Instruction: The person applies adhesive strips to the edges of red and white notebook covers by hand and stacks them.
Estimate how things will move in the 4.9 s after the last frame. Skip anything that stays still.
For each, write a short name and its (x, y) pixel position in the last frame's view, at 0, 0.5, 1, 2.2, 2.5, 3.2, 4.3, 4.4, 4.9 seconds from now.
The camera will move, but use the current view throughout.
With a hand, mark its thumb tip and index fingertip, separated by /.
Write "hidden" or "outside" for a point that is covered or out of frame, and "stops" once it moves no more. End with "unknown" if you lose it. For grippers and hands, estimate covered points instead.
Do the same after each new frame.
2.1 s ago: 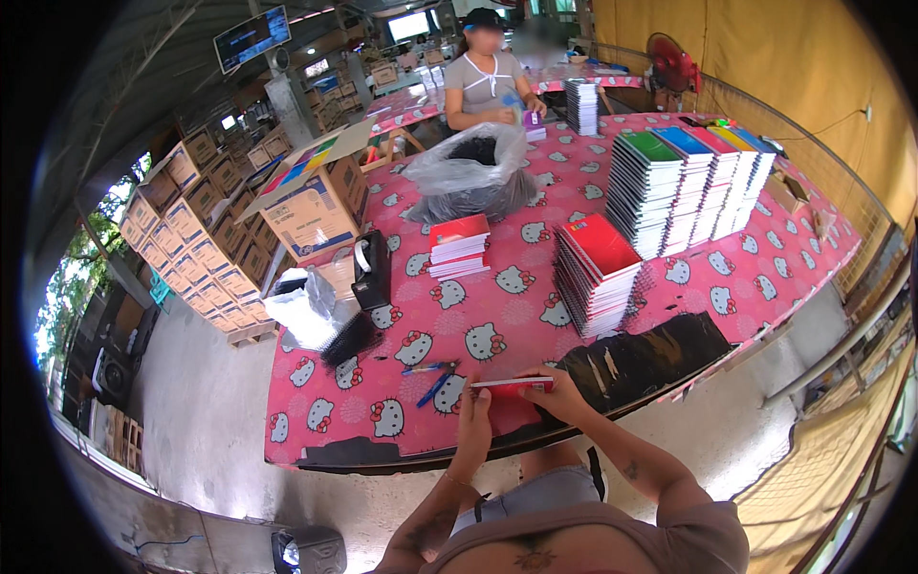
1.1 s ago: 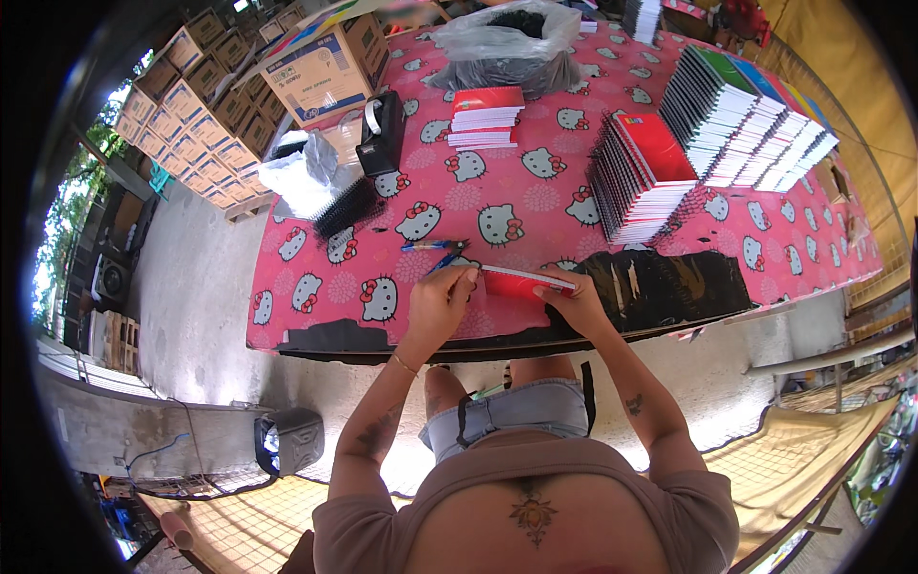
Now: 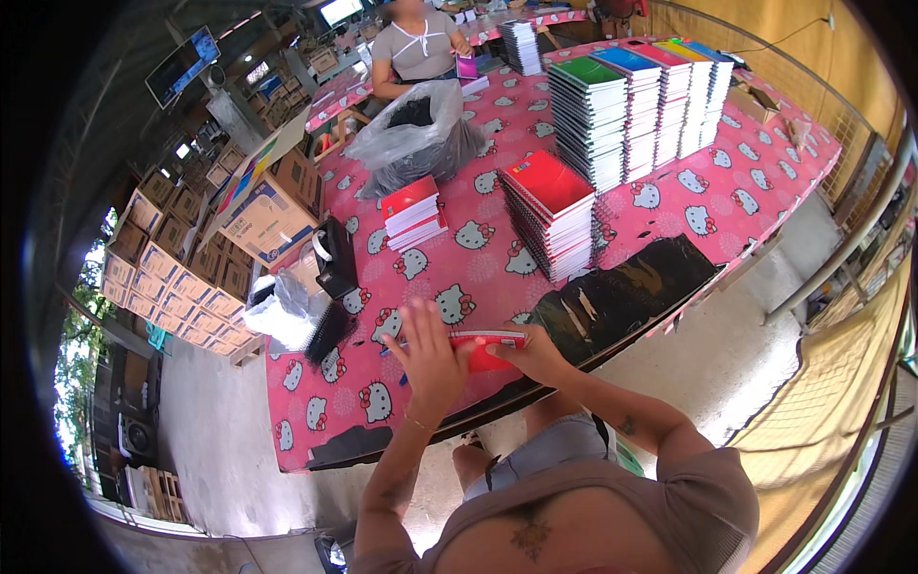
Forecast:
red notebook: (488, 350) (496, 351) (495, 348) (490, 344) (477, 354) (480, 343) (462, 273) (477, 188) (547, 181)
blue-handled pliers: (393, 349) (393, 349) (393, 349) (393, 349) (393, 349) (444, 362) (397, 359) stops
black spiral coil: (466, 336) (488, 337) (493, 340) (488, 327) (468, 334) (461, 317) hidden hidden hidden
left hand: (475, 347)/(433, 315) (487, 339)/(444, 302) (509, 353)/(468, 311) (496, 362)/(482, 331) (444, 354)/(435, 329) (436, 357)/(453, 347) (438, 277)/(430, 253) (451, 213)/(438, 184) (541, 191)/(522, 180)
right hand: (492, 348)/(486, 332) (490, 355)/(484, 337) (488, 355)/(482, 338) (493, 356)/(481, 325) (484, 337)/(474, 327) (474, 321)/(466, 310) (562, 228)/(568, 190) (578, 218)/(589, 175) (569, 218)/(581, 181)

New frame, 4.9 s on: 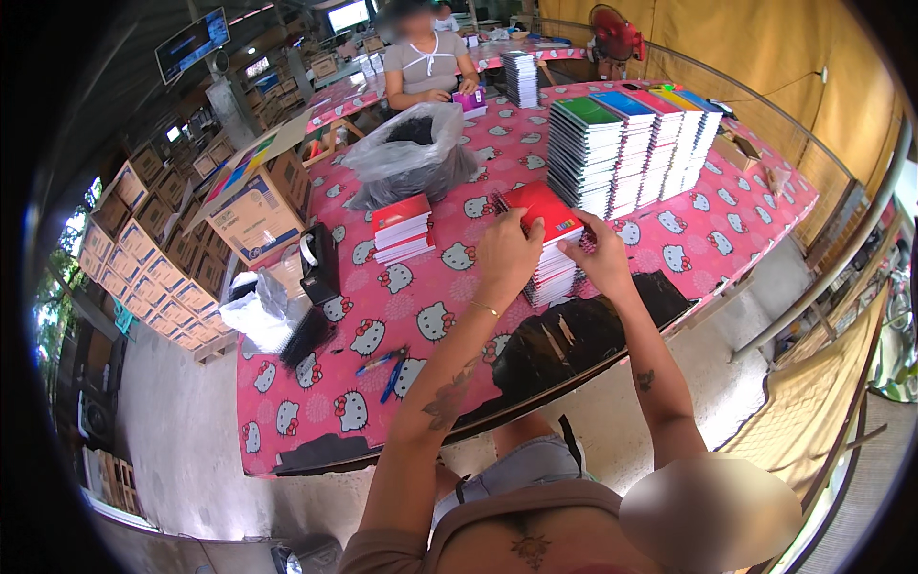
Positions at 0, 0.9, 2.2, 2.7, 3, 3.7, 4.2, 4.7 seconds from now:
stack of unbound red notebooks: (402, 222) (402, 228) (405, 270) (404, 269) (399, 271) (392, 274) (388, 275) (394, 296)
left hand: (538, 220)/(521, 208) (366, 234)/(376, 247) (377, 266)/(383, 271) (377, 270)/(382, 274) (371, 271)/(377, 273) (366, 277)/(373, 280) (361, 277)/(362, 281) (358, 304)/(357, 296)
right hand: (562, 247)/(576, 215) (424, 246)/(439, 233) (432, 308)/(436, 273) (437, 308)/(433, 276) (436, 311)/(431, 275) (430, 316)/(431, 279) (433, 314)/(433, 275) (434, 285)/(436, 258)

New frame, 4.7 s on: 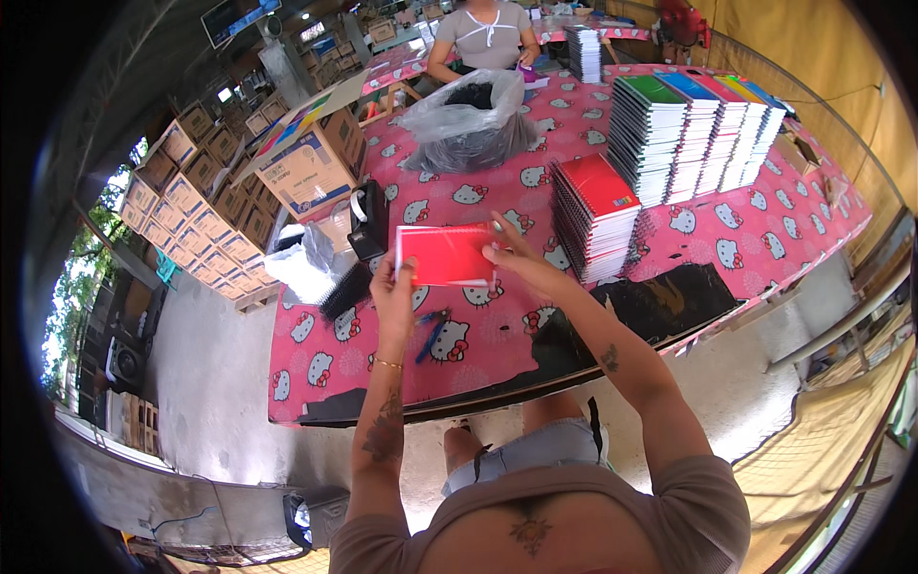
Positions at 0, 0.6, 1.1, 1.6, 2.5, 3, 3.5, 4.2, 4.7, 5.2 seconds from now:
stack of unbound red notebooks: (446, 254) (520, 305) (514, 324) (469, 234) (450, 284) (437, 241) (467, 225) (481, 230) stops
red notebook: hidden hidden hidden hidden (530, 232) (493, 220) (495, 247) (519, 318) (520, 334) (517, 334)
black spiral coil: hidden hidden hidden hidden hidden hidden hidden hidden (365, 304) (441, 336)
left hand: (409, 259)/(409, 251) (502, 335)/(492, 291) (499, 343)/(472, 304) (446, 245)/(442, 224) (418, 282)/(428, 274) (427, 232)/(425, 237) (439, 224)/(443, 224) (492, 329)/(495, 310) (373, 294)/(369, 288) (441, 329)/(440, 314)
right hand: (489, 247)/(493, 221) (538, 317)/(550, 279) (531, 341)/(540, 294) (489, 230)/(495, 209) (561, 230)/(558, 217) (537, 207)/(525, 208) (527, 225)/(518, 221) (538, 320)/(548, 293) (529, 337)/(530, 320) (524, 339)/(519, 328)

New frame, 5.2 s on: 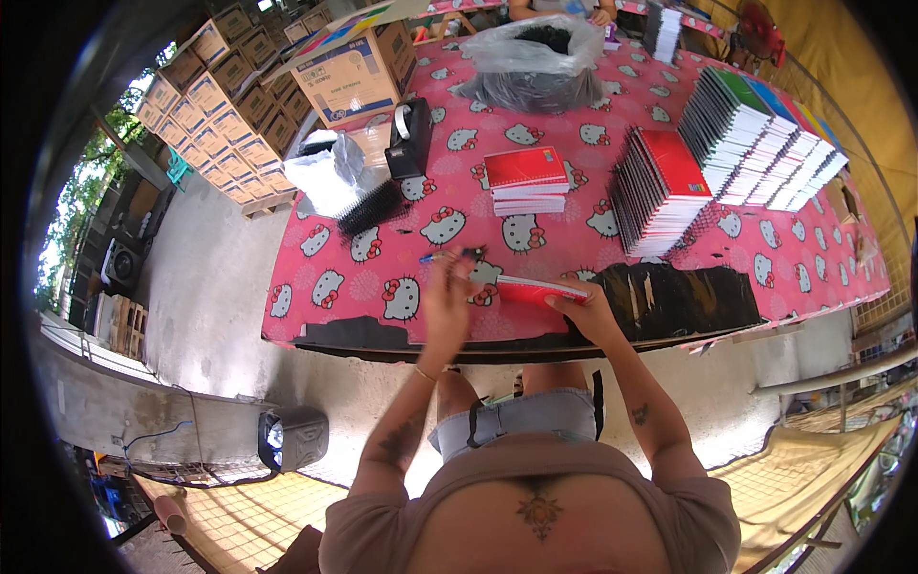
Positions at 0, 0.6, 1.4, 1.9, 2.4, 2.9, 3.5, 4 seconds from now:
black spiral coil: (462, 278) (483, 281) (491, 284) (492, 292) (492, 291) (496, 292) (509, 271) (505, 283)
left hand: (464, 271)/(464, 255) (490, 291)/(486, 279) (497, 287)/(500, 281) (503, 295)/(504, 285) (501, 296)/(504, 291) (501, 305)/(503, 286) (513, 282)/(510, 262) (515, 298)/(512, 284)

